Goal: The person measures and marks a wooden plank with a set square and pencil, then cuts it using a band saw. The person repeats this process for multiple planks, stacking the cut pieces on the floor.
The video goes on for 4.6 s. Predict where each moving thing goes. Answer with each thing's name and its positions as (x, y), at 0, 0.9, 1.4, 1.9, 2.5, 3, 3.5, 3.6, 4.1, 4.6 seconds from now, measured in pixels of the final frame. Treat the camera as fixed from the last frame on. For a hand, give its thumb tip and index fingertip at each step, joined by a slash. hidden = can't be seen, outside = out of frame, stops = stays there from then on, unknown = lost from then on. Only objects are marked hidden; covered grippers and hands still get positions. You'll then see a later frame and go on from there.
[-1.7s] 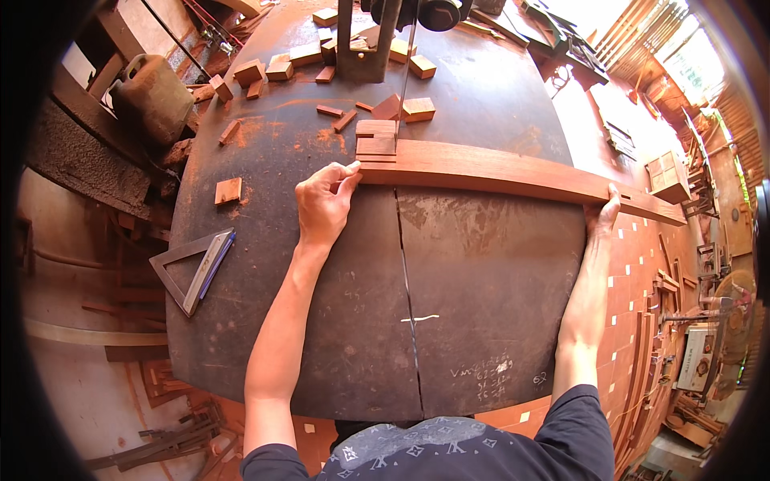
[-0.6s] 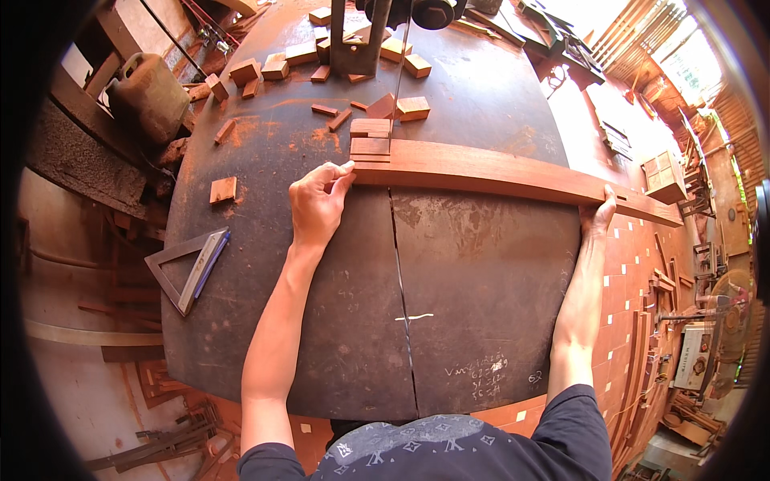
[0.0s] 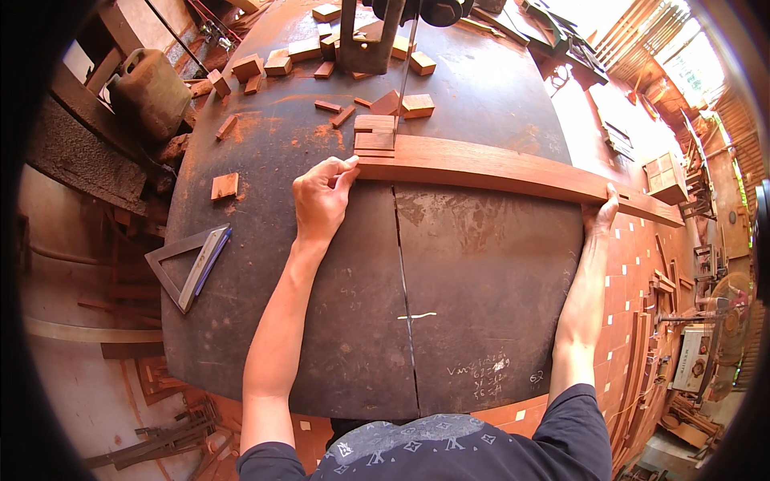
long reddish plank with a mortise slot: (510, 171) (514, 177) (528, 187) (526, 184) (525, 171) (526, 168) stops
left hand: (351, 167)/(353, 162) (353, 174)/(352, 172) (506, 238)/(514, 222) (515, 198)/(498, 161) (514, 184)/(496, 147) stops

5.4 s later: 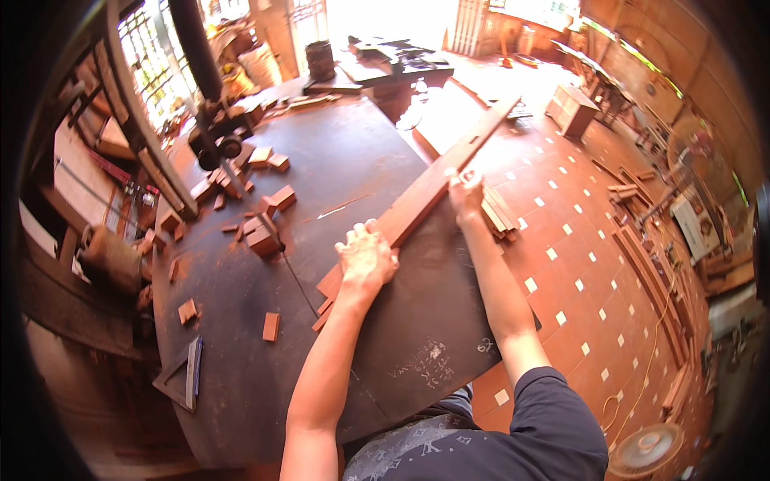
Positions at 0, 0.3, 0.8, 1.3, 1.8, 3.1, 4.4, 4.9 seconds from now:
long reddish plank with a mortise slot: (423, 195) (437, 182) (432, 184) (437, 177) (521, 188) (643, 151) (525, 146) (498, 159)
left hand: (394, 251)/(368, 227) (385, 253)/(364, 220) (388, 247)/(359, 209) (401, 259)/(367, 237) (480, 265)/(465, 270) (610, 256)/(598, 265) (553, 267)/(546, 278) (566, 306)/(563, 317)
right hand: (450, 169)/(466, 171) (395, 279)/(402, 265) (334, 290)/(323, 282) (355, 300)/(353, 292) (478, 320)/(477, 316) (615, 260)/(613, 264) (539, 238)/(540, 230) (518, 229)/(514, 226)

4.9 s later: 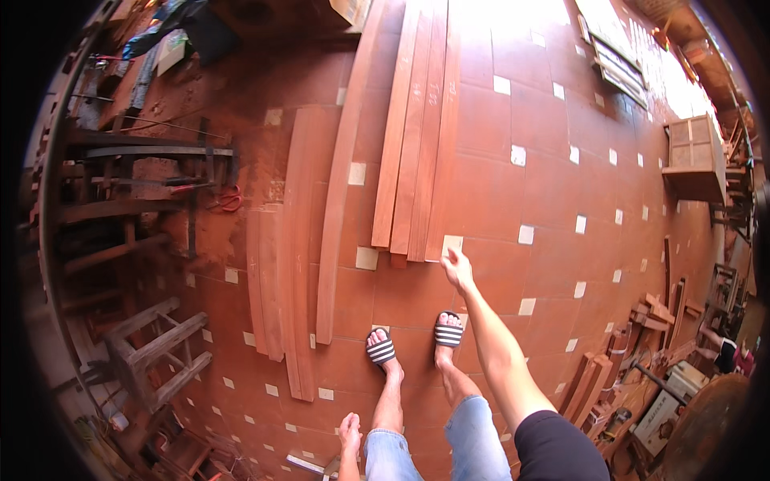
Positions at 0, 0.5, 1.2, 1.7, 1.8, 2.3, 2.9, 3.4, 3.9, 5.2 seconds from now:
left hand: (356, 414)/(353, 412) (370, 423)/(371, 417) outside/(458, 474) outside outside outside outside outside outside outside
right hand: (440, 259)/(449, 246) (496, 340)/(496, 337) (396, 335)/(406, 318) outside outside outside outside outside outside outside

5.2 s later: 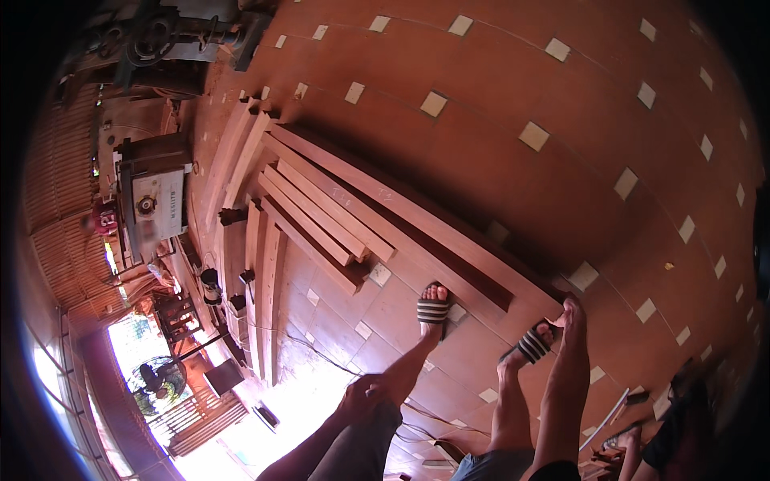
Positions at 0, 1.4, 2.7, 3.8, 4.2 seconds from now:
long reddish wooden plank: (415, 212) (342, 333) (283, 443) outside outside
left hand: (386, 387)/(387, 377) (305, 372)/(334, 344) outside outside outside
right hand: (552, 301)/(549, 305) (473, 405)/(468, 394) (172, 399)/(177, 394) (243, 450)/(246, 446) (261, 469)/(265, 466)

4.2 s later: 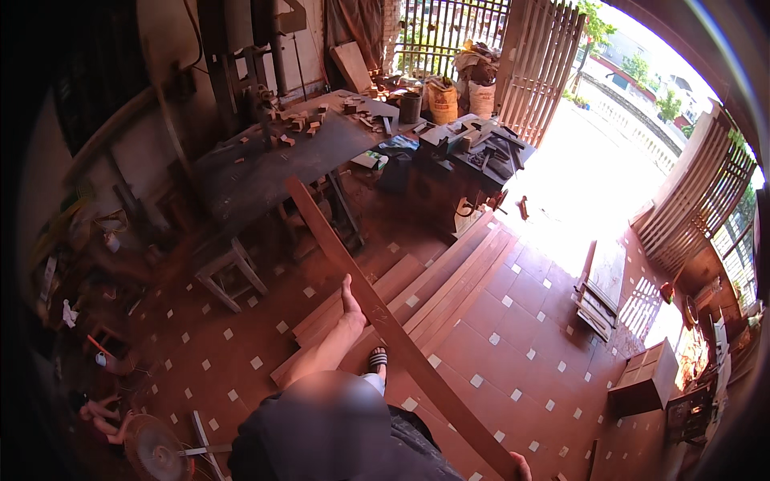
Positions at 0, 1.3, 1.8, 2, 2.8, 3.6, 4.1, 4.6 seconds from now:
long reddish wooden plank: (391, 331) (385, 218) (365, 205) (371, 201) (364, 189) (347, 182) (348, 168) (316, 173)
left hand: (345, 272)/(364, 274) (367, 194)/(373, 209) (373, 192)/(376, 199) (385, 193)/(385, 199) (379, 178)/(376, 185) (359, 169)/(355, 173) (370, 161)/(356, 173) (328, 182)/(330, 184)
right hand: (516, 443)/(510, 442) (517, 280)/(507, 288) (459, 255)/(453, 262) (473, 256)/(465, 265) (473, 218)/(467, 229) (437, 219)/(431, 229) (420, 184)/(419, 198) (354, 201)/(357, 210)

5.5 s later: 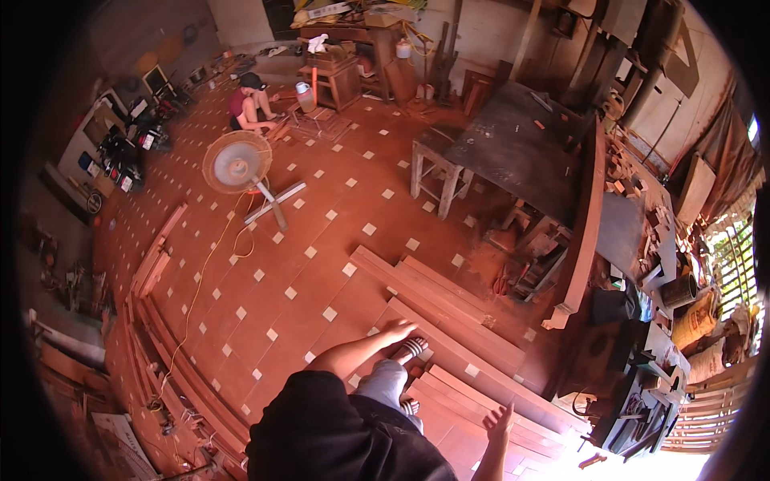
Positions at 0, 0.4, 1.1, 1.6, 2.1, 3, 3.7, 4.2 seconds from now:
left hand: (420, 321)/(410, 317) (295, 363)/(286, 368) (260, 282)/(260, 289) (278, 238)/(278, 241) (386, 130)/(384, 133) (528, 128)/(533, 125) (536, 135)/(540, 132) (538, 140)/(542, 136)
right hand: (509, 400)/(497, 403) (464, 438)/(460, 443) (417, 294)/(422, 300) (491, 195)/(481, 203) (482, 194)/(474, 203) (473, 188)/(455, 194) (471, 208)/(457, 212) (470, 229)/(455, 238)

